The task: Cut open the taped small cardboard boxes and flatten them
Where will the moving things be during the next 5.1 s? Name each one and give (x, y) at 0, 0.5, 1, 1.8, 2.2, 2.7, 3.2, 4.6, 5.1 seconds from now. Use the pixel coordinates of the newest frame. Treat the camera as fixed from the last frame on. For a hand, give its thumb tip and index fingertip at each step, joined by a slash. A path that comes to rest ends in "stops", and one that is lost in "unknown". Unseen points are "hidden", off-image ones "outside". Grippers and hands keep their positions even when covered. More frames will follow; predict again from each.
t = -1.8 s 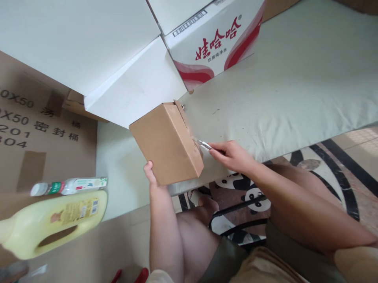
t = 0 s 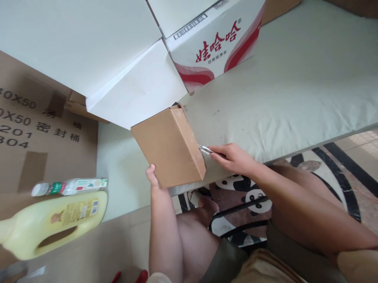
small taped cardboard box: (169, 146) (158, 143) (160, 143) (154, 142) (161, 142) (169, 144) (174, 146) stops
white utility knife: (211, 153) (209, 154) (208, 150) (209, 154) (209, 152) (213, 143) stops
left hand: (152, 163)/(159, 156) (144, 161)/(149, 148) (143, 162)/(149, 149) (142, 160)/(148, 148) (146, 160)/(151, 147) (151, 161)/(159, 153) (155, 161)/(164, 156) stops
right hand: (211, 155)/(205, 157) (211, 157)/(202, 156) (211, 153)/(202, 149) (211, 158)/(201, 154) (213, 156)/(203, 152) (217, 149)/(207, 145) (217, 148)/(207, 145) (217, 150)/(207, 149) (219, 148)/(208, 145)

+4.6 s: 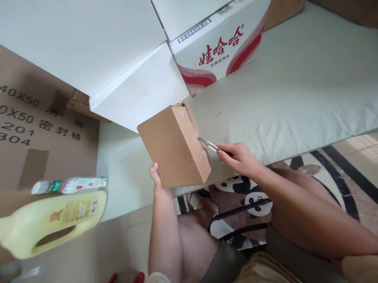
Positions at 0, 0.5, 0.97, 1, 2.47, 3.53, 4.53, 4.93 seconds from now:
small taped cardboard box: (174, 146) (176, 148) (176, 148) (176, 148) (175, 150) (177, 153) (192, 152) (186, 144)
white utility knife: (214, 147) (216, 145) (216, 145) (216, 144) (220, 147) (223, 138) hidden hidden
left hand: (155, 162)/(164, 156) (156, 164)/(166, 156) (158, 164)/(166, 157) (158, 164)/(166, 157) (160, 164)/(165, 155) (151, 161)/(167, 157) (167, 160)/(179, 156) (165, 156)/(164, 153)
right hand: (218, 152)/(208, 150) (220, 150)/(209, 146) (220, 150)/(210, 146) (220, 149)/(210, 145) (224, 153)/(212, 149) (220, 145)/(215, 130) (215, 142)/(211, 123) (215, 145)/(206, 133)

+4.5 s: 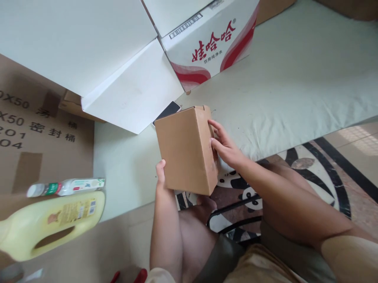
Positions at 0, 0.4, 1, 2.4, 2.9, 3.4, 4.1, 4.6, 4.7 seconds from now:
small taped cardboard box: (187, 149) (181, 142) (180, 143) (179, 137) (175, 136) (172, 139) (171, 142) (173, 142) (175, 140)
left hand: (162, 158)/(175, 154) (160, 154)/(160, 152) (154, 152)/(159, 152) (151, 154)/(161, 149) (153, 152)/(161, 148) (149, 156)/(157, 151) (146, 157)/(157, 151) (148, 158)/(160, 151) (151, 156)/(161, 151)
right hand: (208, 139)/(205, 120) (209, 142)/(200, 130) (205, 150)/(197, 135) (206, 157)/(200, 133) (207, 143)/(198, 131) (203, 144)/(198, 132) (202, 146)/(194, 136) (207, 143)/(198, 136) (208, 144)/(199, 135)

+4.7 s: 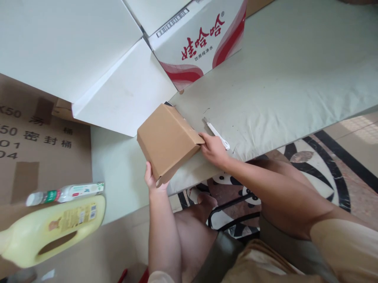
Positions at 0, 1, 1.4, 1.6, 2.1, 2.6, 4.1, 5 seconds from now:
small taped cardboard box: (169, 142) (171, 137) (173, 137) (171, 139) (169, 140) (171, 140) (177, 141) (185, 140)
white utility knife: (217, 134) (217, 134) (217, 134) (217, 134) (214, 127) (211, 137) (220, 146) (220, 126)
left hand: (145, 160)/(157, 154) (156, 160)/(161, 156) (156, 159)/(161, 154) (150, 158)/(156, 155) (146, 158)/(152, 153) (149, 156)/(155, 151) (154, 154)/(160, 149) (157, 153)/(163, 150)
right hand: (203, 144)/(194, 136) (196, 136)/(199, 133) (201, 139)/(201, 136) (200, 144)/(198, 139) (218, 134)/(211, 125) (214, 139)/(204, 135) (227, 148)/(213, 151) (216, 137)/(214, 127)

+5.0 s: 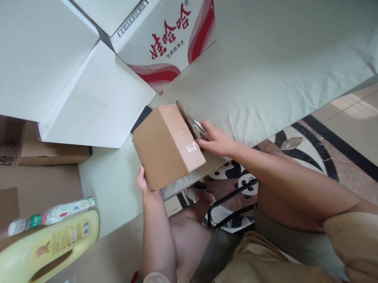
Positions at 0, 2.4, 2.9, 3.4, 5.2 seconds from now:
small taped cardboard box: (167, 146) hidden (178, 195) (159, 144) outside
white utility knife: (200, 129) (227, 112) stops
right hand: (197, 141)/(195, 130) (204, 132)/(202, 127) (197, 145)/(197, 140) (200, 123)/(195, 123) unknown

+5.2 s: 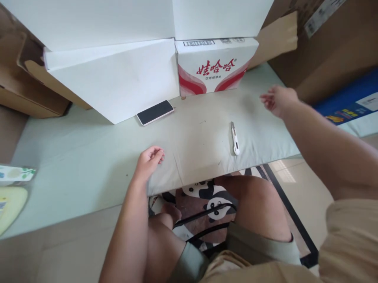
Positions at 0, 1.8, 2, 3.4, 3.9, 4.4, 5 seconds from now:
small open cardboard box: (53, 80) (9, 63) outside (178, 134) (169, 131) (167, 132) (212, 117)
long plain white box: (121, 80) (121, 80) (121, 80) (130, 80) (133, 75) (135, 74) (121, 65)
left hand: (165, 151)/(163, 153) (124, 165)/(120, 166) (90, 165)/(86, 165) (43, 57)/(70, 73) (49, 44)/(77, 66) (59, 40)/(50, 43) (173, 71)/(172, 42)

